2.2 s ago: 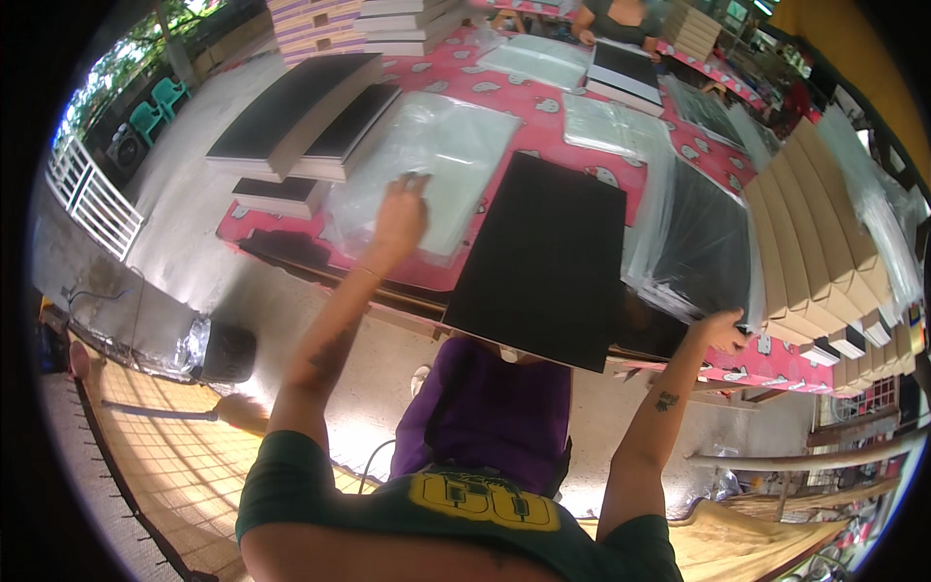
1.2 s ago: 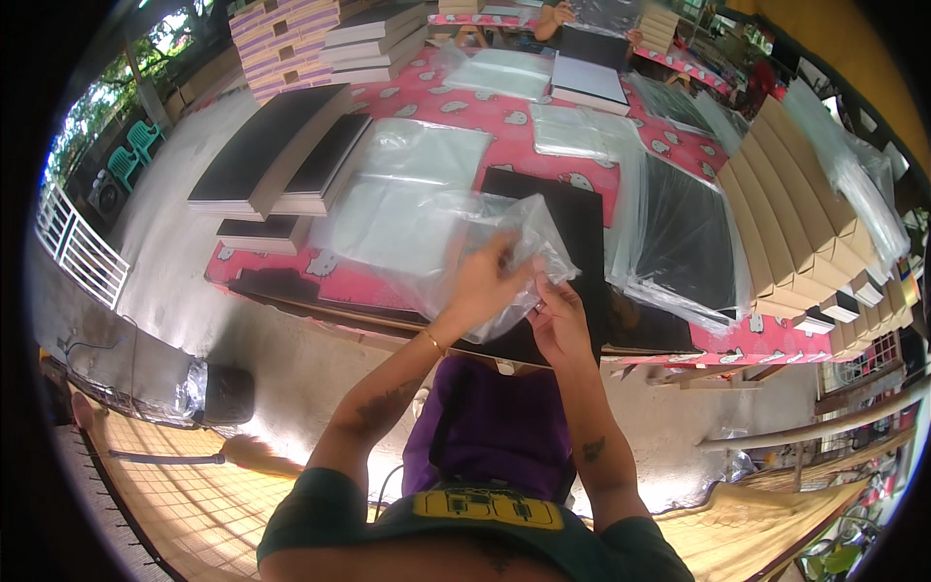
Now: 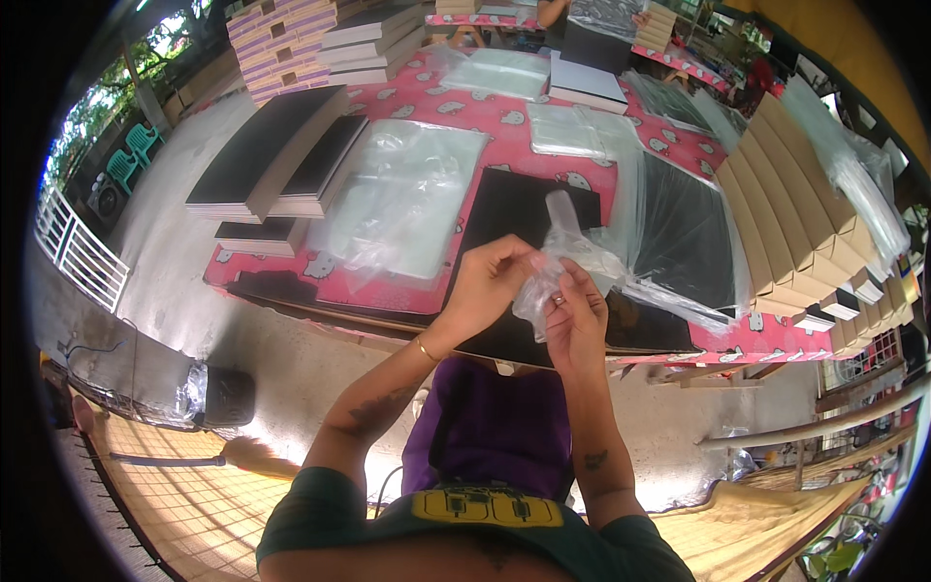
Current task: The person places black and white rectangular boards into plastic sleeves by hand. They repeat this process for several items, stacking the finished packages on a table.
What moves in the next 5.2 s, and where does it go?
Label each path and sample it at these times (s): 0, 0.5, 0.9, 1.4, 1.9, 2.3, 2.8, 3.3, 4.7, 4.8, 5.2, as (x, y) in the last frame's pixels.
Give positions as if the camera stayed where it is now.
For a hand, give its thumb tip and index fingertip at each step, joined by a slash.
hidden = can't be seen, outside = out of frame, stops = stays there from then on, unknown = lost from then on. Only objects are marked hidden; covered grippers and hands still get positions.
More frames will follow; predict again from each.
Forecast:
black and white board: (527, 255) (527, 255) (527, 255) (527, 255) (527, 255) (527, 255) (534, 275) (546, 244) (680, 182) (684, 200) (685, 228)
clear plastic sleeve: (567, 262) (522, 273) (564, 201) (571, 337) (547, 341) (548, 373) (513, 382) (559, 236) (684, 184) (688, 201) (689, 229)
left hand: (536, 258)/(534, 263) (436, 234)/(433, 234) (453, 209)/(450, 194) (460, 261)/(459, 274) (462, 297)/(473, 299) (426, 351)/(439, 349) (421, 367)/(431, 334) (345, 214)/(359, 178) (612, 231)/(612, 246) (622, 237)/(621, 250) (633, 256)/(632, 261)
right hand: (573, 277)/(564, 262) (612, 279)/(604, 261) (648, 265)/(671, 270) (657, 349)/(632, 346) (628, 362)/(620, 365) (630, 396)/(614, 376) (595, 395)/(604, 366) (742, 264)/(725, 218) (717, 264)/(725, 260) (721, 273)/(729, 272) (738, 291)/(752, 301)

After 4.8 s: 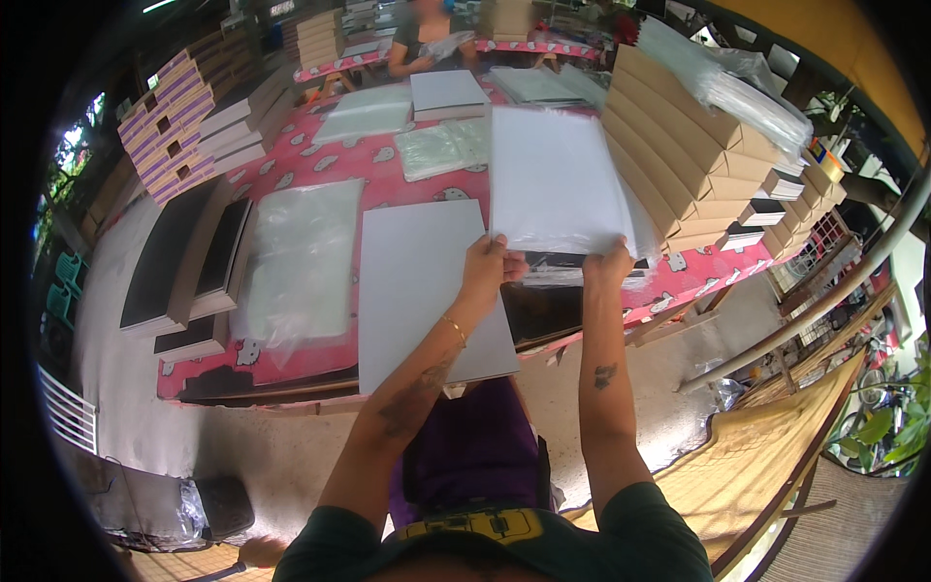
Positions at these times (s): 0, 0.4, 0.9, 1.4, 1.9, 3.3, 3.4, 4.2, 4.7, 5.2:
black and white board: (554, 178) (565, 203) stops
clear plastic sleeve: (556, 178) (568, 203) stops
clear plastic sleeve: (301, 265) (301, 265) (296, 267) (351, 296) (376, 288) (397, 295) (380, 297) (397, 371) (475, 346) (420, 372)
left hand: (503, 235)/(508, 246) (525, 247)/(526, 252) (348, 292)/(346, 269) (334, 261)/(331, 278) (360, 248)/(354, 249) (328, 232)/(331, 231) (374, 273)/(372, 267) (386, 305)/(388, 299) (394, 385)/(392, 373) (335, 374)/(350, 377)
right hand: (619, 232)/(628, 227) (641, 242)/(661, 246) (571, 246)/(593, 231) (395, 284)/(393, 270) (425, 266)/(421, 260) (461, 233)/(452, 248) (457, 242)/(443, 257) (436, 326)/(448, 316) (560, 278)/(518, 276) (500, 324)/(475, 317)

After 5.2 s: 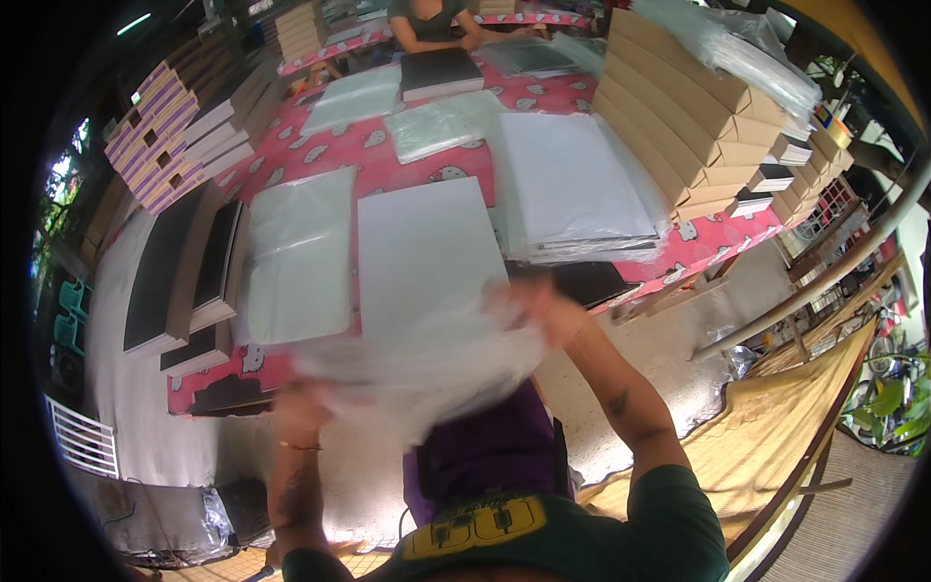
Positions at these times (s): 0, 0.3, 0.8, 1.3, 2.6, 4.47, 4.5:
black and white board: (429, 265) (429, 265) (429, 265) (427, 282) (378, 150) (565, 178) (565, 178)
clear plastic sleeve: (422, 371) (430, 350) (482, 360) (459, 398) (380, 153) (568, 181) (568, 181)
clear plastic sleeve: (298, 258) (298, 258) (298, 258) (298, 258) (298, 258) (333, 274) (340, 277)
left hand: (334, 381)/(351, 381) (336, 367)/(349, 350) (332, 405)/(342, 394) (371, 407)/(357, 377) (299, 281)/(304, 270) (364, 285)/(368, 283) (368, 284)/(370, 281)
right hand: (502, 310)/(475, 304) (500, 320)/(492, 330) (573, 319)/(527, 318) (540, 370)/(543, 332) (481, 201)/(471, 194) (396, 326)/(384, 315) (397, 317)/(384, 308)

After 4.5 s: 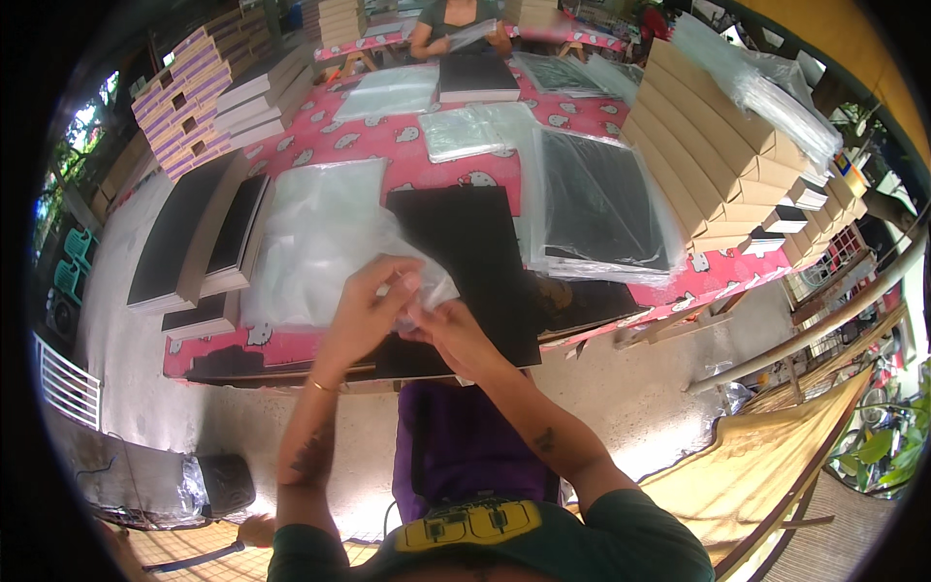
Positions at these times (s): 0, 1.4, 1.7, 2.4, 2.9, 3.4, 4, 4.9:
black and white board: (458, 271) (458, 271) (458, 271) (458, 271) (458, 271) (458, 271) (451, 279) (420, 141)
clear plastic sleeve: (364, 262) (443, 301) (456, 338) (514, 336) (429, 379) (432, 398) (459, 389) (416, 144)
left hand: (395, 272)/(397, 269) (388, 272)/(387, 272) (377, 330)/(380, 326) (427, 382)/(416, 364) (361, 355)/(387, 354) (333, 381)/(348, 371) (375, 393)/(374, 364) (329, 241)/(335, 229)
right hand: (421, 307)/(407, 298) (497, 279)/(484, 280) (519, 288)/(506, 282) (582, 315)/(555, 296) (585, 357)/(557, 365) (542, 438)/(521, 431) (547, 376)/(546, 346) (532, 197)/(524, 195)

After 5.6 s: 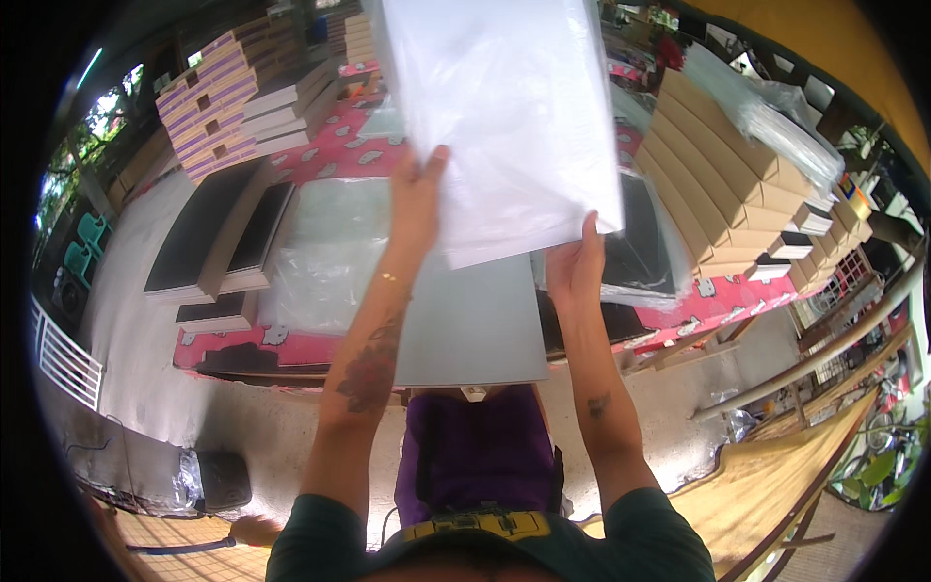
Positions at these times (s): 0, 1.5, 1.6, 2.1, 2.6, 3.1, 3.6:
black and white board: (506, 124) (603, 225) stops
clear plastic sleeve: (503, 124) (601, 228) stops
clear plastic sleeve: (327, 255) (356, 289) (371, 294) (421, 307) (448, 346) (484, 329) (445, 338)
left hand: (446, 158)/(444, 157) (354, 249)/(355, 253) (351, 249)/(350, 251) (433, 302)/(424, 296) (375, 305)/(365, 291) (432, 332)/(464, 310) (398, 304)/(413, 298)
right hand: (592, 218)/(588, 205) (413, 299)/(401, 303) (424, 288)/(408, 292) (470, 319)/(466, 306) (536, 320)/(519, 303) (554, 284)/(562, 276) (493, 308)/(489, 296)

